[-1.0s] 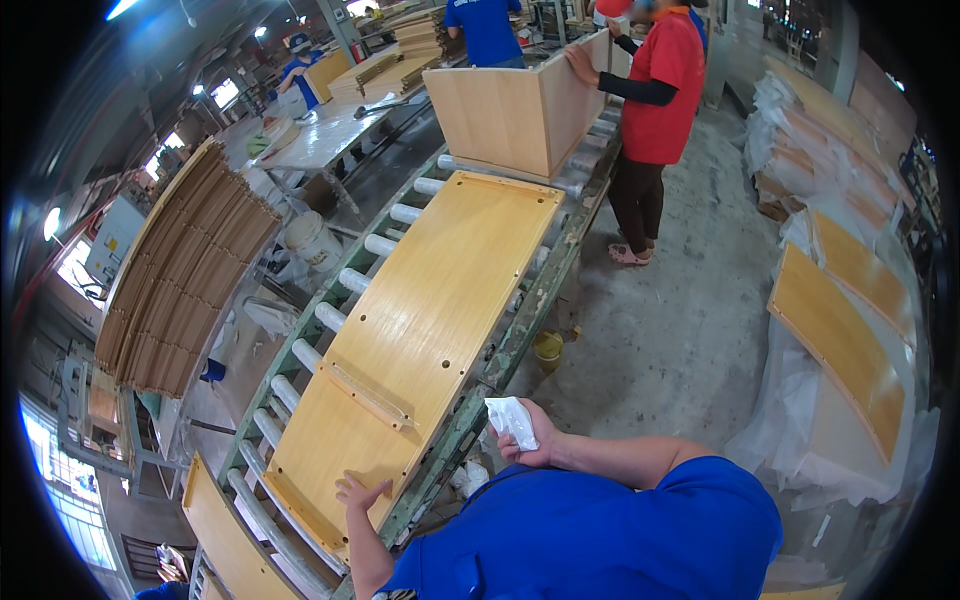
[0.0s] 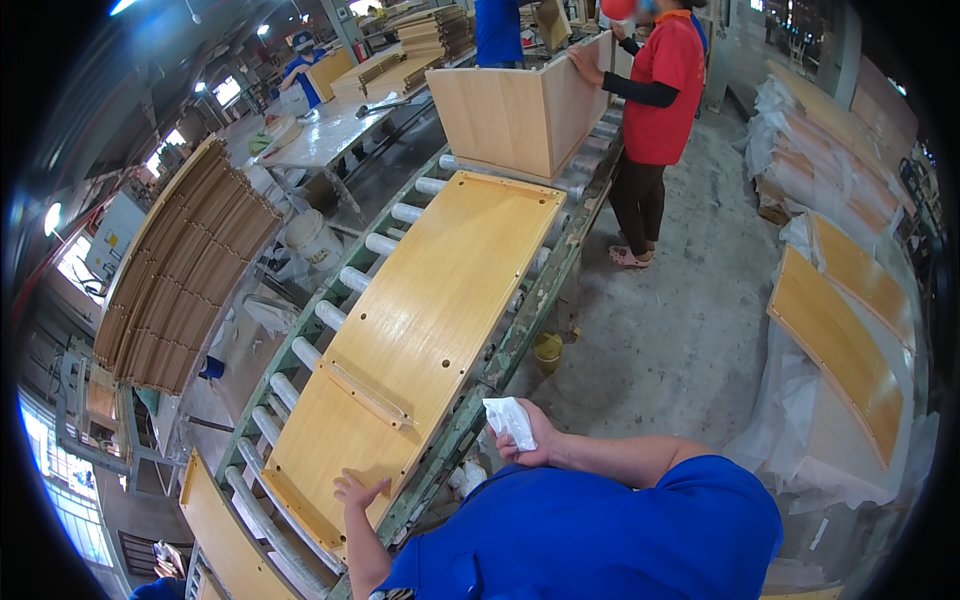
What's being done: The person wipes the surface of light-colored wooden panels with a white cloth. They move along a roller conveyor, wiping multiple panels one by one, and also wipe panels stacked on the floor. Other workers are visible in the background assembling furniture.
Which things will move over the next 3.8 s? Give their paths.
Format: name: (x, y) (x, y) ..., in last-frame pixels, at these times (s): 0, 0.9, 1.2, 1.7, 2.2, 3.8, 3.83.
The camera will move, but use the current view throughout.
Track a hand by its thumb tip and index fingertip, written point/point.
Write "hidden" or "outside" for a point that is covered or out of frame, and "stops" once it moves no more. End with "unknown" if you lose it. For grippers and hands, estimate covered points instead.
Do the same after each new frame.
white cloth: (510, 421) (509, 421) (509, 421) (510, 420) (509, 420) (447, 416) (441, 419)
right hand: (509, 400)/(491, 415) (510, 399)/(489, 414) (510, 397)/(488, 414) (510, 397)/(488, 414) (511, 398)/(488, 414) (449, 384)/(424, 398) (440, 392)/(420, 405)

